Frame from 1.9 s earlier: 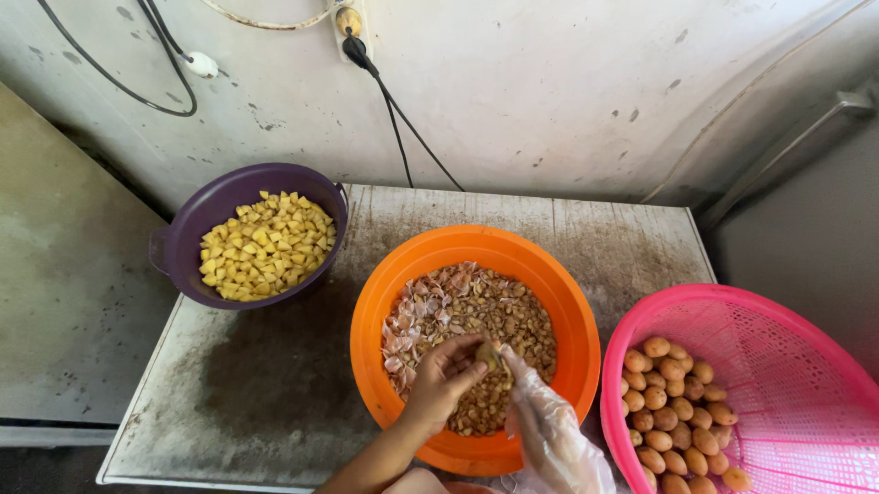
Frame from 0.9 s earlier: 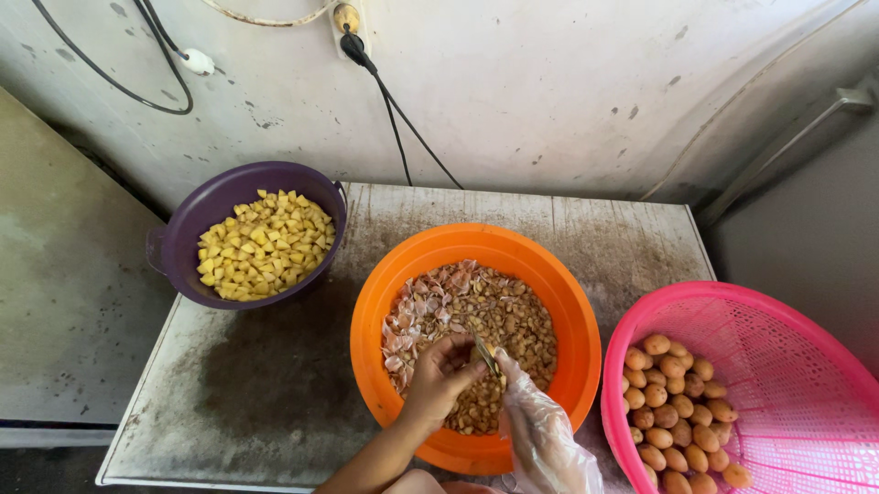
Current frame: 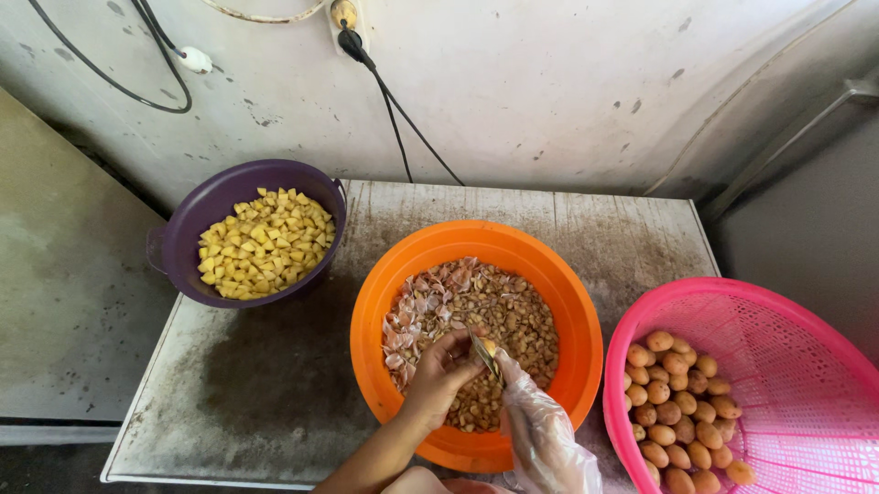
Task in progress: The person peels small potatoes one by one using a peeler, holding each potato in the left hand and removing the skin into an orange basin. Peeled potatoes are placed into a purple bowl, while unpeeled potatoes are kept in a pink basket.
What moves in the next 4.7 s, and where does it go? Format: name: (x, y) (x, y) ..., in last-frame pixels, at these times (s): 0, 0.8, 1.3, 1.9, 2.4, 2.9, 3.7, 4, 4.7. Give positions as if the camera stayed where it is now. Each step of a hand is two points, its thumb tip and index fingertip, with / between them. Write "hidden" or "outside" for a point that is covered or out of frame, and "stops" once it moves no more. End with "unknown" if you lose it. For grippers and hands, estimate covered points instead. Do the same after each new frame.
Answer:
small yellow potato: (483, 350) (484, 349) (502, 376) (484, 357) (482, 345) (482, 351) (499, 362) (482, 343) (482, 347)
small peeling knife: (485, 354) (486, 355) (507, 339) (488, 349) (484, 354) (486, 340) (518, 341) (491, 357) (485, 352)
left hand: (479, 361)/(481, 336) (482, 365)/(483, 335) (495, 383)/(498, 358) (486, 371)/(486, 343) (482, 363)/(479, 329) (488, 367)/(486, 343) (494, 376)/(500, 351) (485, 363)/(485, 331) (483, 359)/(478, 339)
right hand: (508, 405)/(501, 365) (511, 412)/(506, 370) (519, 391)/(511, 352) (509, 394)/(496, 362) (512, 401)/(503, 364) (508, 392)/(503, 355) (523, 392)/(516, 351) (510, 404)/(507, 361) (509, 404)/(506, 361)

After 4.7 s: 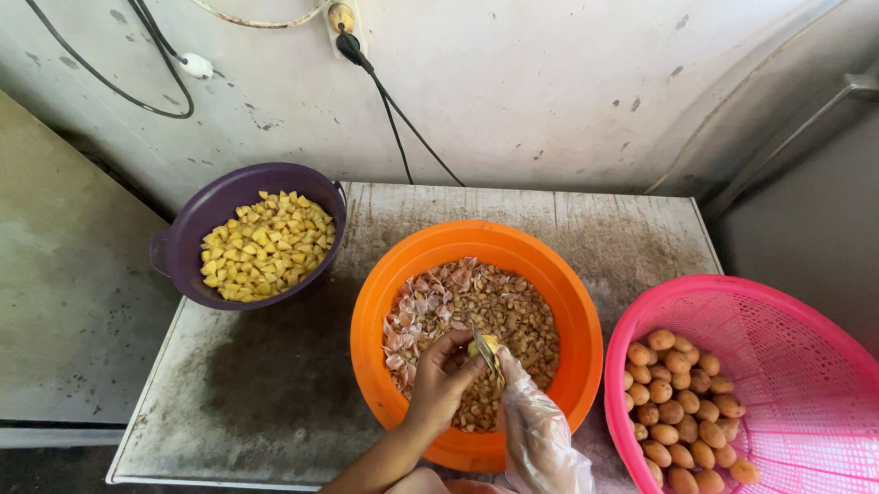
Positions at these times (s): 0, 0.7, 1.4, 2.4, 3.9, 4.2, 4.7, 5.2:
small yellow potato: (483, 347) (487, 355) (479, 358) (496, 363) (498, 364) (482, 343) (481, 358) (470, 375)
small peeling knife: (486, 353) (499, 362) (490, 363) (518, 346) (510, 343) (496, 348) (490, 363) (475, 385)
left hand: (484, 360)/(479, 340) (487, 365)/(487, 342) (485, 374)/(486, 349) (492, 371)/(494, 351) (492, 369)/(488, 353) (475, 349)/(479, 331) (485, 376)/(487, 351) (468, 386)/(475, 361)
right hand: (510, 404)/(507, 361) (514, 404)/(510, 365) (513, 410)/(508, 370) (523, 388)/(520, 348) (521, 379)/(507, 350) (514, 397)/(512, 363) (493, 406)/(496, 367) (477, 442)/(483, 397)

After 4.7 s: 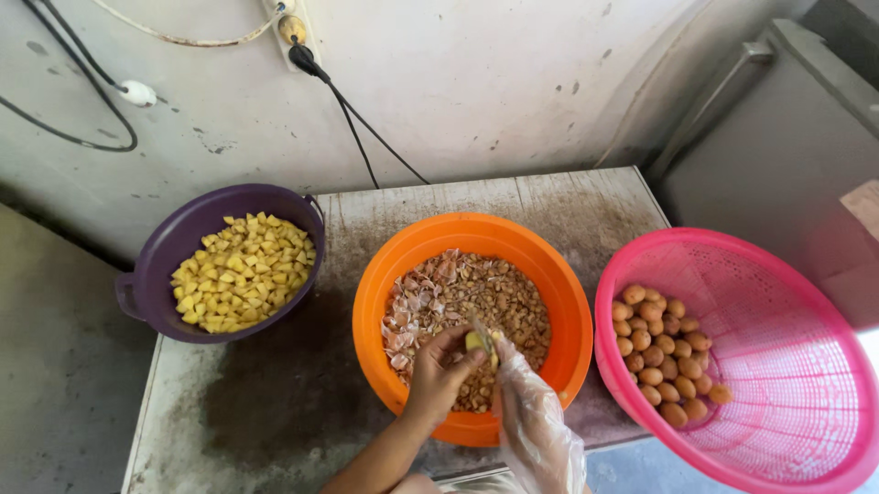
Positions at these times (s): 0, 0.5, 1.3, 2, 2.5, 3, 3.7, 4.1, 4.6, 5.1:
small yellow potato: (477, 342) (470, 359) (473, 351) (486, 328) (486, 314) (474, 317) (498, 341) (472, 320) (478, 321) (494, 335)
small peeling knife: (488, 343) (478, 365) (485, 361) (495, 333) (495, 318) (483, 324) (499, 312) (479, 325) (493, 327) (495, 305)
left hand: (483, 357)/(481, 335) (470, 370)/(471, 346) (472, 361)/(473, 336) (489, 338)/(484, 322) (486, 325)/(483, 302) (472, 329)/(466, 306) (494, 347)/(489, 327) (471, 328)/(465, 312) (480, 331)/(475, 314) (495, 344)/(490, 324)
right hand: (498, 381)/(493, 346) (489, 418)/(487, 375) (508, 409)/(511, 368) (525, 368)/(517, 334) (531, 344)/(505, 327) (506, 357)/(493, 331) (523, 354)/(506, 331) (511, 363)/(496, 341) (529, 353)/(514, 325) (542, 355)/(525, 326)

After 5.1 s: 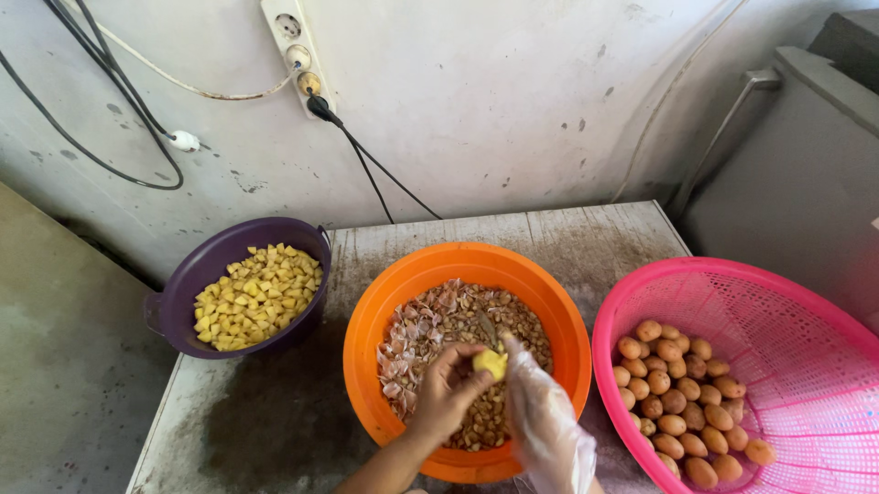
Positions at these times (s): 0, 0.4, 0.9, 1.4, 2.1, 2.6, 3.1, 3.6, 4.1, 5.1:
small yellow potato: (489, 364) (477, 349) (470, 347) (472, 352) (477, 345) (476, 350) (500, 369) (480, 353) (482, 357) (470, 361)
small peeling knife: (490, 332) (504, 332) (472, 360) (469, 345) (474, 352) (484, 348) (502, 329) (479, 355) (492, 344) (470, 366)
left hand: (489, 372)/(486, 352) (470, 352)/(474, 337) (466, 357)/(469, 342) (471, 358)/(472, 347) (474, 360)/(478, 347) (478, 363)/(480, 346) (492, 377)/(498, 359) (479, 365)/(483, 341) (487, 372)/(491, 348) (476, 379)/(476, 352)
right hand: (538, 387)/(520, 355) (523, 388)/(515, 351) (493, 405)/(488, 367) (495, 396)/(488, 358) (497, 393)/(490, 359) (502, 398)/(492, 357) (522, 386)/(512, 353) (507, 398)/(498, 362) (520, 393)/(505, 361) (503, 412)/(490, 372)

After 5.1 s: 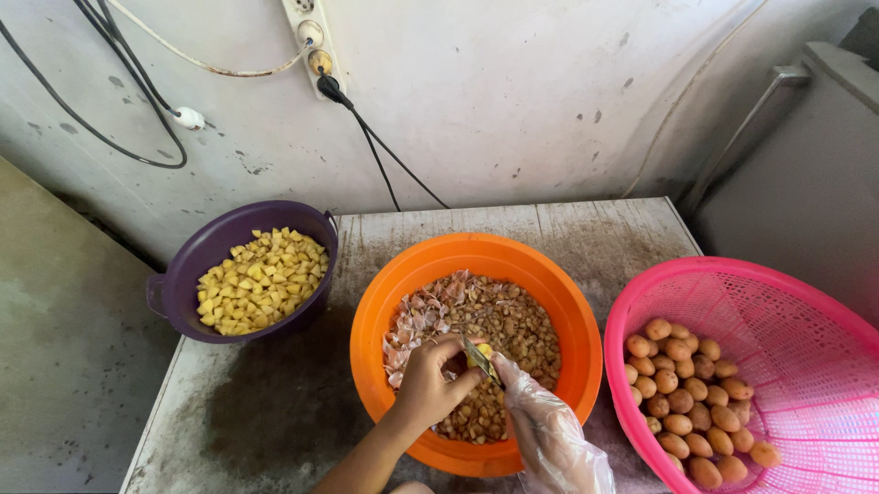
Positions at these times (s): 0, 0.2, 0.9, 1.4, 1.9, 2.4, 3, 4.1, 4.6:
small yellow potato: (479, 354) (482, 354) (488, 358) (492, 361) (498, 368) (494, 365) (489, 359) (483, 349) (483, 347)
small peeling knife: (479, 360) (483, 355) (494, 358) (501, 352) (502, 339) (506, 363) (501, 366) (486, 360) (488, 355)
left hand: (484, 373)/(485, 345) (488, 373)/(485, 352) (498, 377)/(491, 352) (499, 378)/(491, 348) (509, 386)/(504, 361) (500, 382)/(498, 351) (494, 378)/(492, 344) (477, 355)/(475, 334) (481, 357)/(477, 343)
right hand: (512, 406)/(500, 366) (509, 400)/(501, 363) (519, 403)/(510, 364) (523, 405)/(516, 363) (525, 394)/(521, 350) (527, 407)/(519, 366) (526, 414)/(522, 370) (514, 418)/(515, 379) (512, 398)/(504, 362)

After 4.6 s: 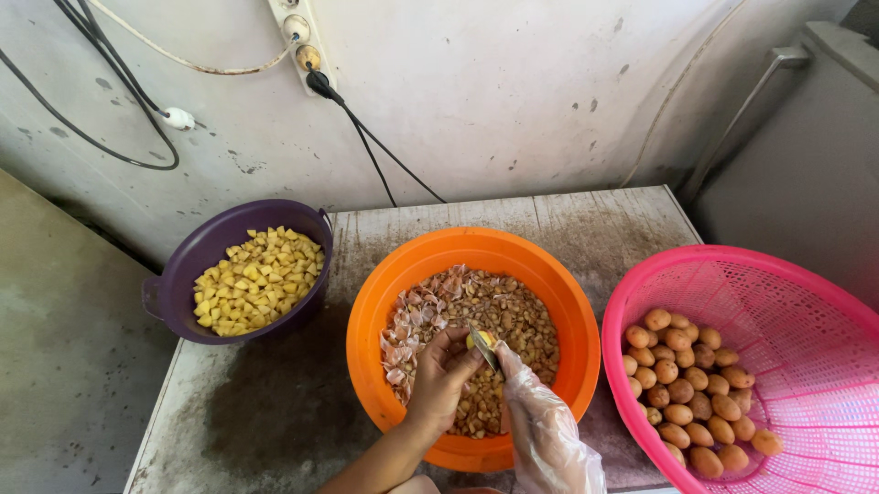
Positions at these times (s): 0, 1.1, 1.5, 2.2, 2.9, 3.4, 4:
small yellow potato: (481, 342) (481, 345) (486, 348) (504, 366) (481, 350) (488, 356) (488, 350)
small peeling knife: (485, 350) (482, 349) (493, 348) (506, 326) (487, 346) (498, 356) (507, 345)
left hand: (479, 352)/(474, 338) (481, 356)/(483, 334) (487, 362)/(487, 337) (498, 372)/(501, 351) (485, 364)/(485, 340) stops
right hand: (509, 393)/(501, 357) (508, 396)/(500, 354) (519, 395)/(512, 355) (523, 386)/(516, 352) (510, 395)/(502, 357) (525, 399)/(519, 357) (528, 395)/(524, 359)

